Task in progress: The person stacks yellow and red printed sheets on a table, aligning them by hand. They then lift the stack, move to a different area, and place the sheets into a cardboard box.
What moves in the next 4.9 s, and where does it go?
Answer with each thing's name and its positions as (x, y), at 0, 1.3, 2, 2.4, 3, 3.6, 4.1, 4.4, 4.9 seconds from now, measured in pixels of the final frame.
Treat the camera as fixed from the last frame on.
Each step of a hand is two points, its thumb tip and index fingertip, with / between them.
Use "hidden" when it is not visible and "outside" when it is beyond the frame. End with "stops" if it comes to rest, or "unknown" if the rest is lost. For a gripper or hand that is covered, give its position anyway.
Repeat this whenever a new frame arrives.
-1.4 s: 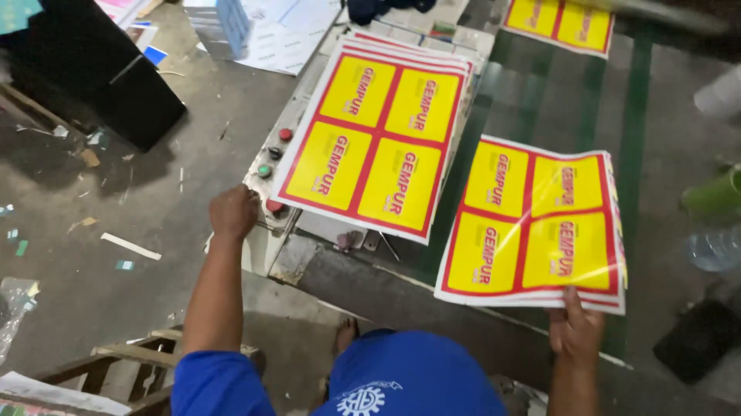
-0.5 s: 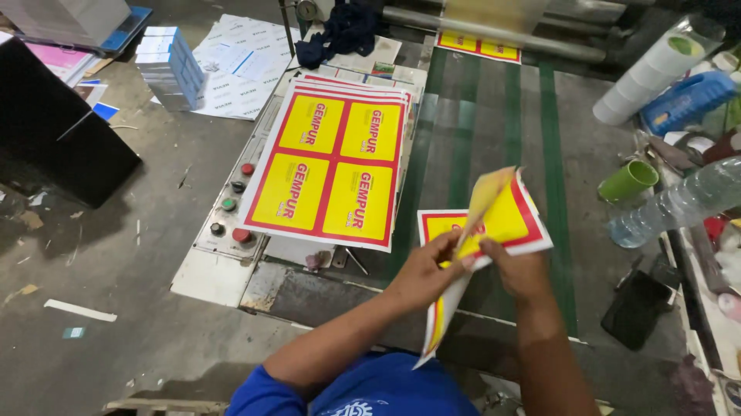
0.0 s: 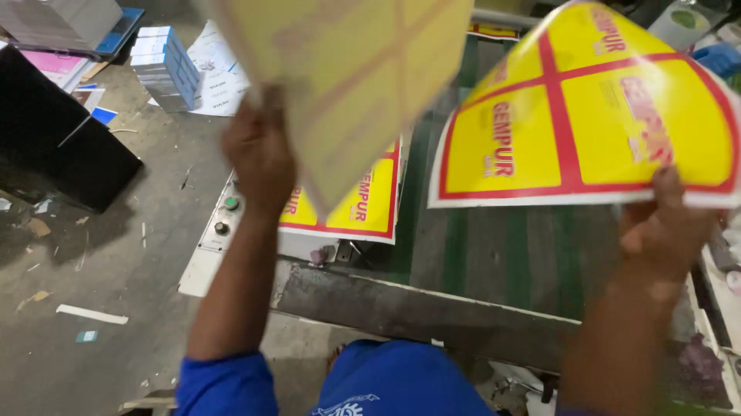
stack of yellow and red printed sheets: (353, 196) (353, 196) (353, 196) (353, 196) outside outside (342, 15) (325, 24) (309, 51)
yellow and red printed sheet: (552, 81) (436, 49) (449, 9) outside stops
yellow and red printed sheet: (359, 75) (283, 96) (282, 109) (318, 27) (463, 98) (531, 94) (456, 91) stops
left hand: (275, 93)/(285, 87) (306, 222)/(308, 195) (308, 228)/(308, 207) (333, 157)/(338, 130) (366, 148)/(367, 120) (361, 114)/(359, 91) (287, 91)/(259, 71) (284, 94)/(256, 80) (276, 126)/(262, 136)
right hand: (649, 160)/(675, 130) (459, 116)/(458, 114) (471, 74)/(466, 79) (399, 153)/(396, 150) (487, 196)/(492, 191) (532, 189)/(537, 186) (441, 164)/(446, 158) (395, 129)/(412, 118) (389, 136)/(396, 133)

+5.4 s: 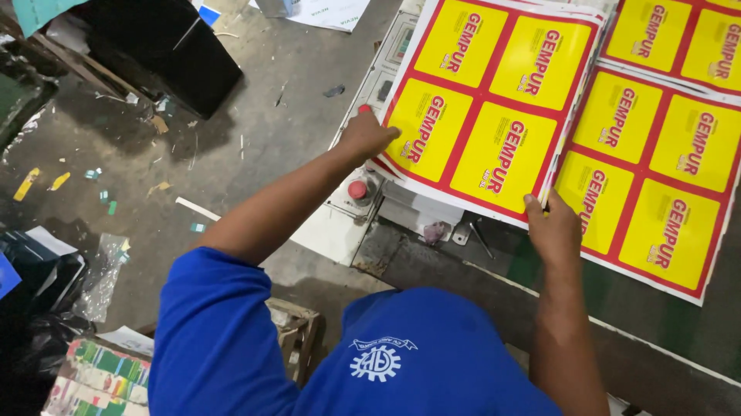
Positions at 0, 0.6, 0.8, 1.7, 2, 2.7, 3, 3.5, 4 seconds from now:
stack of yellow and red printed sheets: (479, 96) (474, 102) (474, 101) (477, 108) (485, 110) (525, 103) (485, 123) (439, 181) (452, 175)
left hand: (397, 133)/(374, 128) (384, 118)/(390, 128) (381, 126)/(380, 131) (383, 125)/(362, 130) (391, 123)/(370, 125) (419, 108)/(420, 113) (404, 158)/(408, 158) (414, 246)/(423, 245) (346, 207)/(320, 188)
right hand: (528, 198)/(538, 193) (516, 199)/(524, 191) (516, 199)/(526, 191) (514, 198)/(525, 189) (518, 203)/(530, 194) (546, 208)/(552, 198) (577, 249)/(569, 232) (513, 240)/(505, 223) (536, 249)/(526, 236)

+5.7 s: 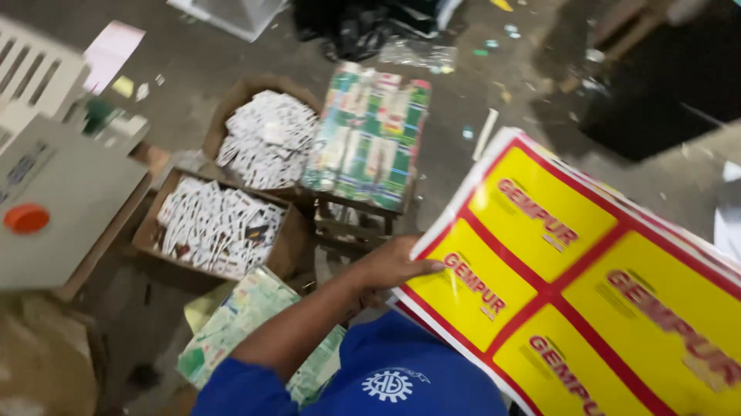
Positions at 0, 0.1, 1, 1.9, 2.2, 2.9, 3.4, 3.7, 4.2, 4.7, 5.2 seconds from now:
stack of yellow and red printed sheets: (550, 295) (491, 260) (358, 140) (364, 124) (359, 121) (349, 102) (358, 111) (356, 106) (364, 118) (350, 116) (351, 120)
left hand: (440, 271)/(444, 253) (391, 263)/(393, 249) (350, 210)/(342, 213) (305, 164)/(312, 166) (286, 153)/(297, 151) (341, 104)/(290, 107) (314, 130)/(287, 131) (305, 111)/(279, 132) (290, 127)/(265, 153) (294, 114)/(288, 124) (302, 115)/(278, 123)

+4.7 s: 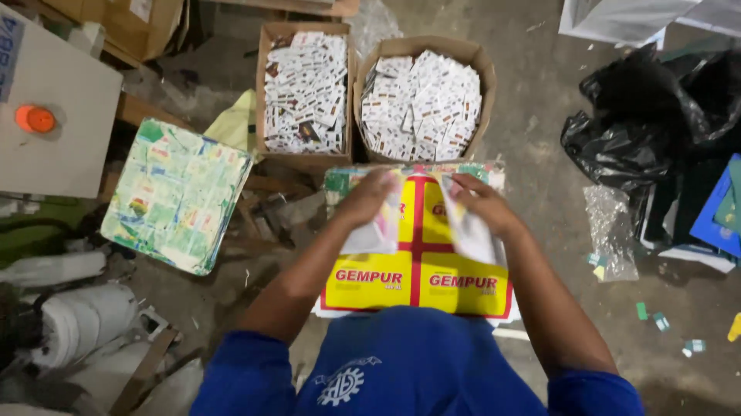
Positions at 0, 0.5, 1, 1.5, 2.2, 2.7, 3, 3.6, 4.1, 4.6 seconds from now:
stack of yellow and red printed sheets: (418, 247) (410, 252) (407, 246) (403, 243) (406, 245) (422, 253) (419, 242) (432, 252) (420, 241) (410, 261)
left hand: (392, 181)/(386, 172) (396, 191)/(378, 164) (375, 197)/(345, 174) (282, 166)/(310, 173) (320, 212)/(316, 206) (302, 301)/(267, 233) (297, 262)/(270, 224) (310, 274)/(307, 247) (321, 276)/(314, 265) (332, 287)/(325, 280)
right hand: (458, 192)/(456, 182) (433, 201)/(445, 179) (445, 196)/(461, 178) (527, 170)/(489, 177) (509, 209)/(510, 206) (541, 277)/(562, 243) (551, 267)/(576, 236) (539, 281)/(549, 259) (518, 282)/(523, 274) (524, 281)/(491, 276)

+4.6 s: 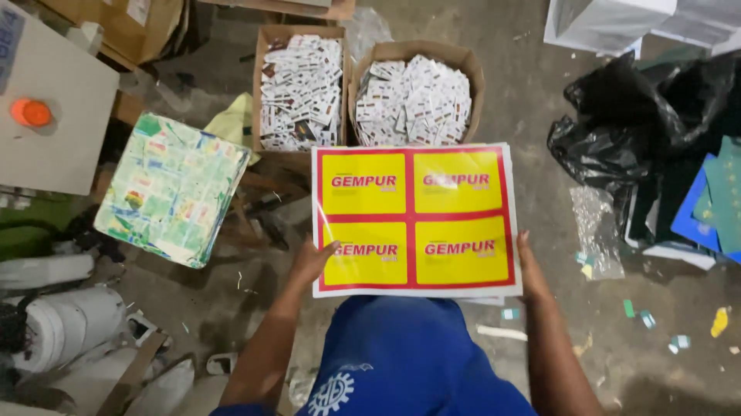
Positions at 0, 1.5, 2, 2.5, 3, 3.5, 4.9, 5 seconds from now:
stack of yellow and red printed sheets: (411, 218) (405, 203) (398, 207) (403, 196) (405, 199) (404, 188) (423, 188) (425, 188)
left hand: (337, 244)/(331, 239) (350, 220)/(312, 204) (335, 227)/(297, 216) (327, 177)/(330, 192) (332, 174)/(334, 190) (339, 185)/(330, 185) (318, 215)/(310, 194) (319, 218)/(311, 196)
right hand: (516, 232)/(487, 233) (459, 229)/(500, 219) (464, 230)/(492, 217) (493, 185)/(480, 190) (487, 185)/(480, 190) (475, 183)/(484, 181) (531, 202)/(538, 178) (536, 204)/(542, 177)

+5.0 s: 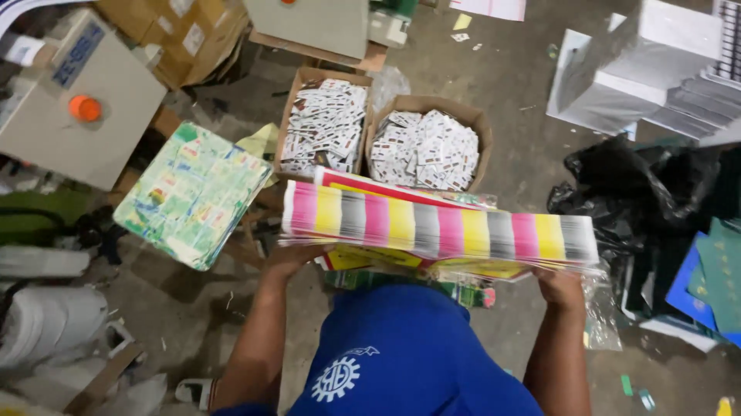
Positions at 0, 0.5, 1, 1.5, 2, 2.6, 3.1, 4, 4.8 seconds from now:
stack of yellow and red printed sheets: (431, 233) (423, 238) (425, 242) (427, 235) (436, 240) (435, 225) (409, 240) (411, 244) (423, 235)
left hand: (326, 247)/(322, 226) (327, 245)/(315, 220) (324, 250)/(314, 236) (328, 247)/(319, 234) (339, 243)/(329, 228) (342, 200)/(332, 187) (353, 211)/(338, 206) (348, 219)/(346, 213) (319, 256)/(315, 235)
right hand: (534, 262)/(541, 238) (542, 269)/(557, 232) (557, 278)/(617, 215) (552, 262)/(553, 238) (524, 258)/(536, 242) (535, 216)/(547, 203) (478, 226)/(482, 226) (505, 233)/(504, 229) (515, 271)/(524, 247)

